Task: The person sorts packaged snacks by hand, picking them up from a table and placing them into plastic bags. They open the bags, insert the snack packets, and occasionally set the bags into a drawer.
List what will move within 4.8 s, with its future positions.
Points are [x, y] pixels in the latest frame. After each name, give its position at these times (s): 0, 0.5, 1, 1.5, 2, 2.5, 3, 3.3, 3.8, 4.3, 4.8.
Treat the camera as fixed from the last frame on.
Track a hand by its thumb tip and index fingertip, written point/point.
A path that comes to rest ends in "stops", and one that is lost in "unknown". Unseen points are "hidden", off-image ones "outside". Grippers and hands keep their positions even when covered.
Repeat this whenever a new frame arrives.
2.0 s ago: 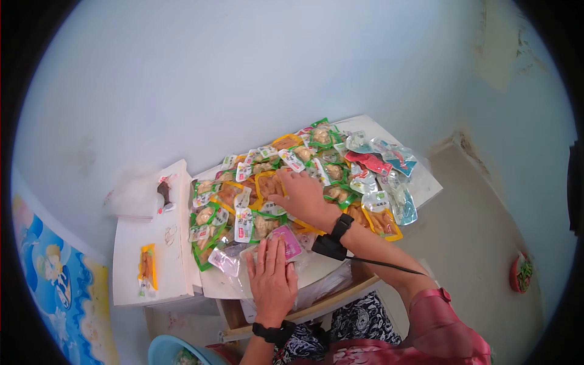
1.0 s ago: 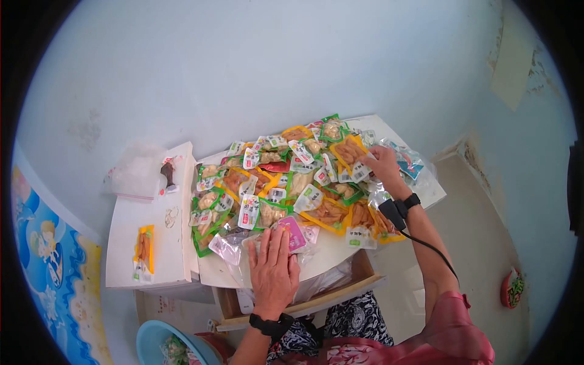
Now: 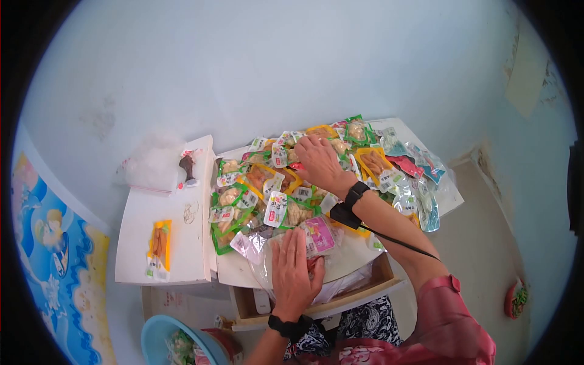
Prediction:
yellow-edged snack packet: [265, 181] [265, 181] [265, 181] [265, 181] [265, 181] [265, 181] [265, 181] [265, 181] [257, 179] [271, 156] [345, 172]
bunch of green and red snack packets: [290, 153] [290, 150] [289, 151] [328, 130] [388, 164] [391, 176] [354, 187] stops
right hand: [302, 169]/[296, 149] [302, 173]/[288, 146] [307, 157]/[300, 148] [341, 140]/[339, 120] [391, 158]/[387, 146] [416, 176]/[397, 166] [328, 149]/[323, 144] [271, 173]/[282, 151] [256, 182]/[265, 155] [276, 157]/[282, 160] [351, 154]/[353, 143]

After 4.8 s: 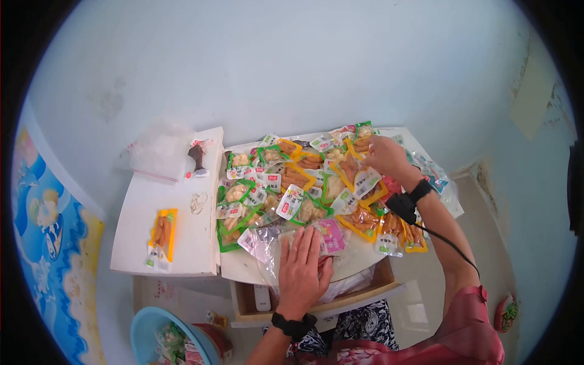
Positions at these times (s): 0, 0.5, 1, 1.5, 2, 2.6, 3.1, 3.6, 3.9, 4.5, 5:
pink and white snack packet: hidden [260, 156] [260, 156] [260, 156] [260, 156] [260, 156] [260, 156] [261, 155] [268, 149] [297, 224] [329, 282]
yellow-edged snack packet: [357, 175] [340, 189] stops
yellow and green snack packet pair: [296, 177] [296, 177] [286, 175] [321, 165] [380, 169] [388, 178] stops
right hand: [363, 158]/[365, 148] [275, 184]/[284, 156] [267, 184]/[265, 164] [315, 161]/[320, 157] [378, 161]/[378, 157] [386, 152]/[388, 142] [265, 152]/[271, 148] [261, 169]/[266, 154] [271, 154]/[268, 149] [326, 260]/[332, 254] [361, 286]/[357, 274]

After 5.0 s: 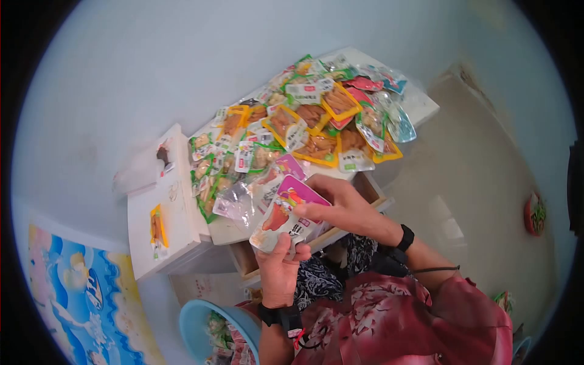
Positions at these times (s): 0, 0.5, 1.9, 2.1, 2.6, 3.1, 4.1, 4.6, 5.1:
clear bag of pink snack packets: [274, 181] [274, 181] [271, 192] [281, 196] [237, 169] [263, 192] [264, 202] [267, 200] [261, 207]
pink and white snack packet: [288, 215] [317, 242] [388, 193] [388, 192] [388, 194] [389, 192] [393, 194] [371, 175] [311, 185]
left hand: [281, 235]/[282, 223] [323, 259]/[324, 246] [235, 206]/[224, 196] [242, 203]/[239, 211] [171, 147]/[185, 145] [296, 200]/[303, 196] [323, 174]/[309, 188] [310, 187]/[307, 193] [319, 188]/[318, 189]
right hand: [297, 208]/[301, 199] [330, 232]/[331, 241] [408, 185]/[401, 188] [408, 186]/[401, 188] [408, 187]/[400, 189] [409, 186]/[401, 187] [412, 192]/[404, 191] [396, 171]/[386, 170] [329, 183]/[322, 182]

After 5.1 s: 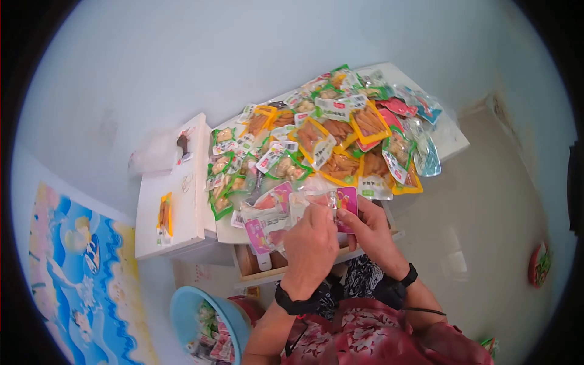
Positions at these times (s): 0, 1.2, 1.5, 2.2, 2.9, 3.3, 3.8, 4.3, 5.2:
clear bag of pink snack packets: [269, 219] [272, 205] [272, 204] [274, 206] [274, 206] [274, 206] [272, 211] [266, 227] [132, 214]
pink and white snack packet: [324, 206] [259, 199] [261, 201] [261, 203] [261, 203] [261, 203] [264, 210] [248, 230] [126, 211]
left hand: [331, 214]/[329, 215] [287, 235]/[269, 200] [291, 230]/[276, 200] [290, 232]/[276, 204] [289, 238]/[273, 204] [251, 227]/[226, 208] [260, 231]/[229, 209] [258, 259]/[241, 230] [120, 219]/[124, 211]
right hand: [342, 210]/[335, 207] [275, 209]/[270, 195] [314, 190]/[309, 182] [331, 135]/[317, 123] [331, 120]/[318, 107] [301, 210]/[316, 176] [297, 216]/[298, 175] [286, 211]/[293, 165] [291, 265]/[282, 252]

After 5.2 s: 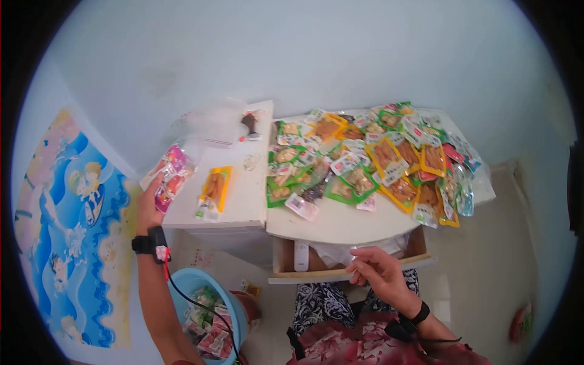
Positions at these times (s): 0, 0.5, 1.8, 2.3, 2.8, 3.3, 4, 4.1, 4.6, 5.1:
clear bag of pink snack packets: [171, 175] [189, 182] [211, 185] stops
empty clear zip bag: hidden hidden [365, 258] [367, 255] [362, 253] [360, 248] [356, 252] stops
left hand: [159, 176]/[164, 170] [171, 186]/[165, 187] [375, 290]/[370, 264] [345, 263]/[344, 271] [337, 252]/[347, 265] [315, 257]/[309, 250] [354, 272]/[354, 265] stops
right hand: [360, 266]/[351, 253] [379, 276]/[377, 268] [388, 270]/[386, 264] [374, 276]/[376, 259] [361, 272]/[363, 261] [384, 259]/[381, 257] [369, 267]/[362, 264] [369, 266]/[360, 264] [365, 269]/[360, 265] [362, 268]/[357, 265]

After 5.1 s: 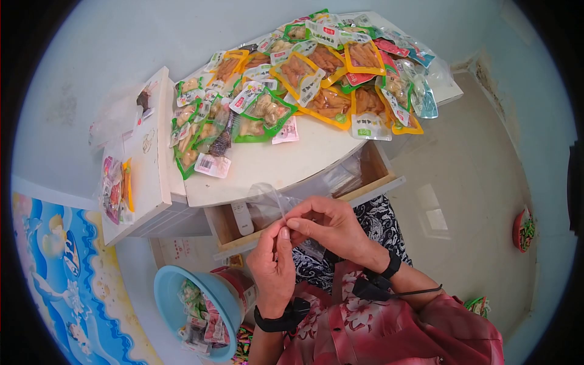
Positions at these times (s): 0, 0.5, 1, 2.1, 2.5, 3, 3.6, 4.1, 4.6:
empty clear zip bag: [276, 205] [275, 205] [274, 206] [276, 212] [277, 215] [278, 219] [284, 221] [306, 223] [276, 216]
left hand: [284, 231]/[286, 220] [282, 229]/[286, 220] [284, 230]/[284, 221] [288, 229]/[288, 223] [294, 234]/[292, 229] [294, 235]/[296, 231] [295, 237]/[296, 235] [288, 263]/[287, 260] [285, 258]/[280, 249]
right hand: [292, 222]/[287, 219] [293, 219]/[286, 218] [288, 219]/[286, 217] [304, 230]/[298, 219] [305, 235]/[307, 229] [309, 237]/[309, 230] [307, 237]/[314, 229] [327, 194]/[332, 188] [299, 218]/[305, 207]

